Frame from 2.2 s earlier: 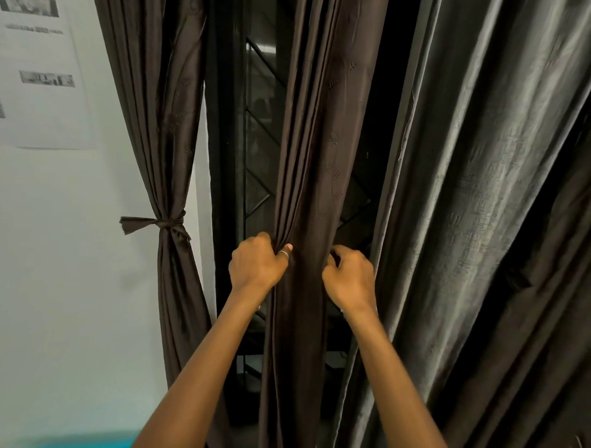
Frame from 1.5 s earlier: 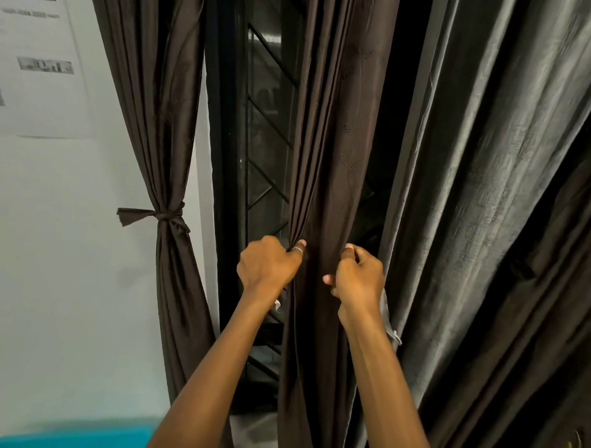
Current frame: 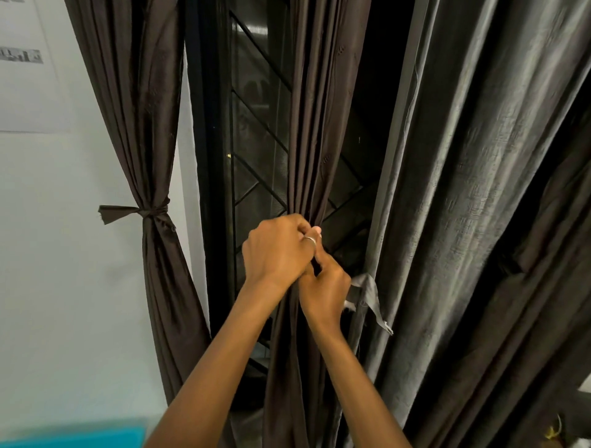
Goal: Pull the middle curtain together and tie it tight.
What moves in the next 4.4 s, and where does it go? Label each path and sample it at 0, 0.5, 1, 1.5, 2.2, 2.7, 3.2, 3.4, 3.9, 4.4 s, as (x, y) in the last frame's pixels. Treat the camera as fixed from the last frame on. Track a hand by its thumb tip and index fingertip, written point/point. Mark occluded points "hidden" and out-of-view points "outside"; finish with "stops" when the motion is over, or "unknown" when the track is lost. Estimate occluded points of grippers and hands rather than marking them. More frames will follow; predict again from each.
brown curtain: (307, 201) (296, 200) (285, 204) (283, 202) (283, 199) (287, 192) (299, 194) (300, 199) (301, 205) (295, 207)
brown fabric tieback: (296, 250) (291, 254) (286, 258) (279, 236) (276, 238) (276, 230) (287, 236) (292, 241) (297, 243) (290, 244)
left hand: (315, 221)/(310, 227) (305, 237)/(303, 229) (288, 244)/(289, 232) (271, 245)/(272, 234) (268, 241)/(265, 232) (274, 226)/(269, 220) (286, 228)/(282, 219) (283, 233)/(279, 223) (282, 248)/(279, 238) (266, 247)/(266, 238)
right hand: (305, 256)/(310, 233) (292, 267)/(287, 262) (294, 260)/(301, 266) (288, 247)/(287, 214) (279, 254)/(278, 236) (275, 247)/(279, 219) (285, 251)/(289, 224) (292, 253)/(291, 231) (310, 249)/(309, 244) (313, 247)/(313, 248)

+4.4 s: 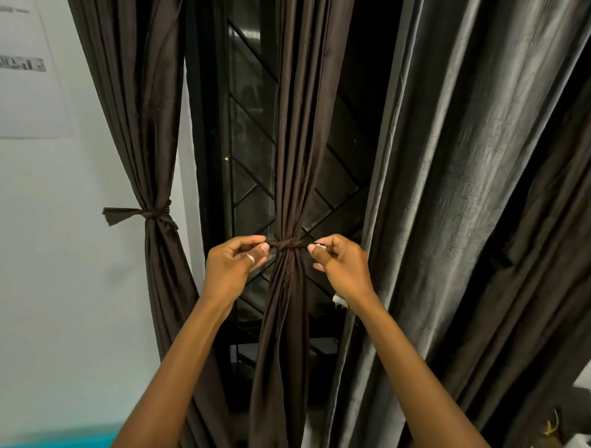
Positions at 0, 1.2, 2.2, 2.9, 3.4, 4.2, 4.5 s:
brown curtain: (293, 208) (305, 217) stops
silver-grey curtain: (443, 203) (443, 203) (453, 223) (433, 227) (461, 226) (477, 229) (492, 231)
brown fabric tieback: (289, 244) (305, 234) stops
left hand: (266, 247)/(265, 239) (310, 278)/(316, 274) (369, 261)/(358, 277) (360, 271)/(355, 291) (380, 275)/(369, 283) (395, 280)/(389, 307) (391, 279)/(385, 302)
right hand: (311, 246)/(311, 247) (372, 199)/(378, 196) (348, 288)/(348, 280) (415, 253)/(433, 245) (389, 293)/(392, 300) (388, 300)/(383, 297) (425, 290)/(421, 284)

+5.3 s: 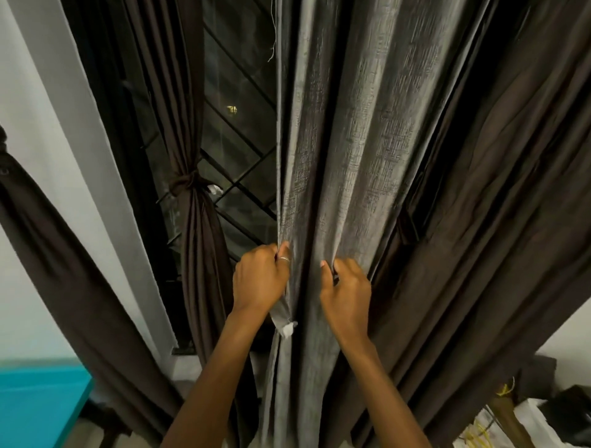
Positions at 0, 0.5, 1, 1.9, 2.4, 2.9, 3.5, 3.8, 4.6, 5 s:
silver-grey curtain: (332, 199) (346, 197) (350, 197) (357, 195) (367, 195) (376, 197) (372, 195) (365, 196) (327, 195) (323, 196)
left hand: (284, 243)/(273, 272) (291, 243)/(285, 274) (297, 241)/(286, 274) (294, 241)/(276, 273) (301, 241)/(290, 272) (315, 239)/(300, 271) (307, 240)/(298, 269) (308, 243)/(297, 271) (310, 244)/(302, 271) (310, 244)/(296, 273)
right hand: (328, 264)/(329, 275) (290, 270)/(289, 259) (293, 271)/(292, 248) (332, 255)/(330, 257) (306, 264)/(302, 266) (308, 265)/(304, 258) (355, 252)/(359, 235) (393, 225)/(432, 217) (320, 261)/(313, 248) (301, 281)/(304, 247)

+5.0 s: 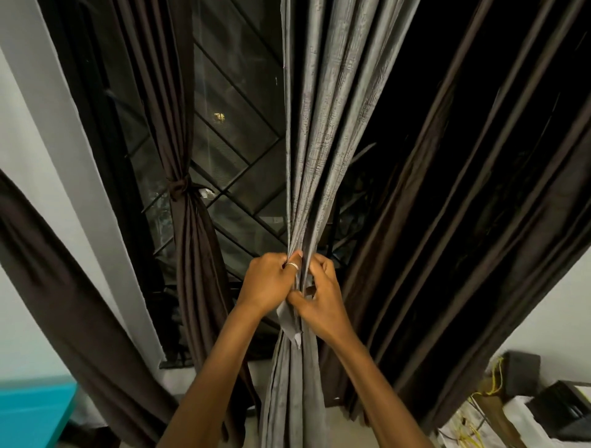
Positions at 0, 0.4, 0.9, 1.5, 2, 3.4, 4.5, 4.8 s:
grey fabric tieback: (290, 323) (290, 323) (290, 323) (252, 347) (239, 341) (329, 288) (291, 320) (284, 326)
left hand: (299, 251)/(285, 280) (302, 248)/(286, 279) (309, 252)/(292, 270) (302, 274)/(300, 294) (292, 268)/(274, 290) (298, 253)/(289, 270) (320, 260)/(307, 284) (314, 259)/(296, 276)
right hand: (290, 289)/(294, 254) (286, 297)/(299, 250) (281, 296)/(283, 270) (342, 238)/(331, 237) (317, 276)/(311, 285) (328, 270)/(319, 265) (284, 284)/(291, 265) (283, 287)/(294, 257)

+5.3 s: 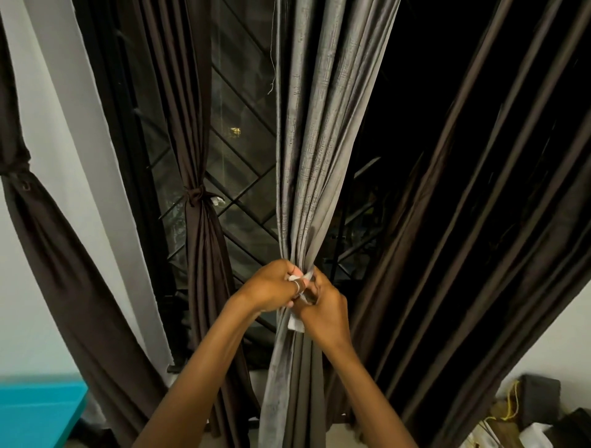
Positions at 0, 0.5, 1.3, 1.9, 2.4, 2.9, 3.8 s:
silver-grey curtain: (305, 217) (317, 215) (305, 219) (295, 216) (297, 214) (306, 213) (312, 216)
grey fabric tieback: (300, 291) (310, 287) (303, 274) (287, 272) (291, 273) (299, 273) (305, 269)
left hand: (307, 279)/(304, 281) (311, 277)/(311, 281) (300, 279)/(301, 285) (289, 275)/(294, 278) (292, 266)/(294, 266) (294, 260)/(298, 260) (297, 266)/(299, 260)
right hand: (296, 298)/(302, 266) (316, 306)/(332, 290) (312, 290)/(313, 252) (303, 287)/(297, 263) (300, 279)/(295, 263) (287, 293)/(298, 283) (319, 274)/(314, 275)

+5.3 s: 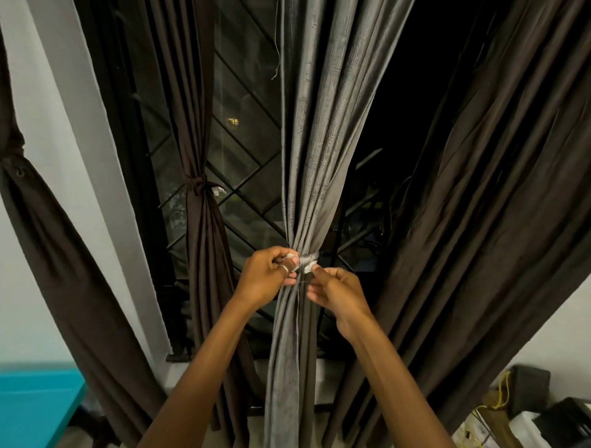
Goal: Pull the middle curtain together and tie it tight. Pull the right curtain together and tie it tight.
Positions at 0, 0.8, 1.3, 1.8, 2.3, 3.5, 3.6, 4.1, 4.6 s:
silver-grey curtain: (312, 205) (311, 206) (312, 206) (316, 206) (314, 205) (325, 160) stops
wide dark brown curtain: (494, 222) (494, 222) (494, 222) (494, 222) (494, 222) (494, 222) (494, 222) (585, 162) (562, 176)
grey fabric tieback: (306, 262) (303, 261) (306, 260) (311, 264) (307, 260) (302, 245) stops
left hand: (294, 259)/(297, 256) (278, 257)/(279, 251) (299, 257)/(289, 250) (297, 261)/(292, 271) (312, 274)/(291, 271) (367, 234)/(371, 234) (375, 225)/(378, 226) (491, 139)/(444, 135) (457, 169)/(439, 188)
right hand: (315, 268)/(312, 275) (330, 261)/(329, 263) (313, 259)/(316, 250) (338, 262)/(333, 257) (332, 271)/(329, 260) (453, 126)/(495, 118) (455, 128)/(495, 122) (472, 144)/(467, 150) (428, 222)/(425, 220)

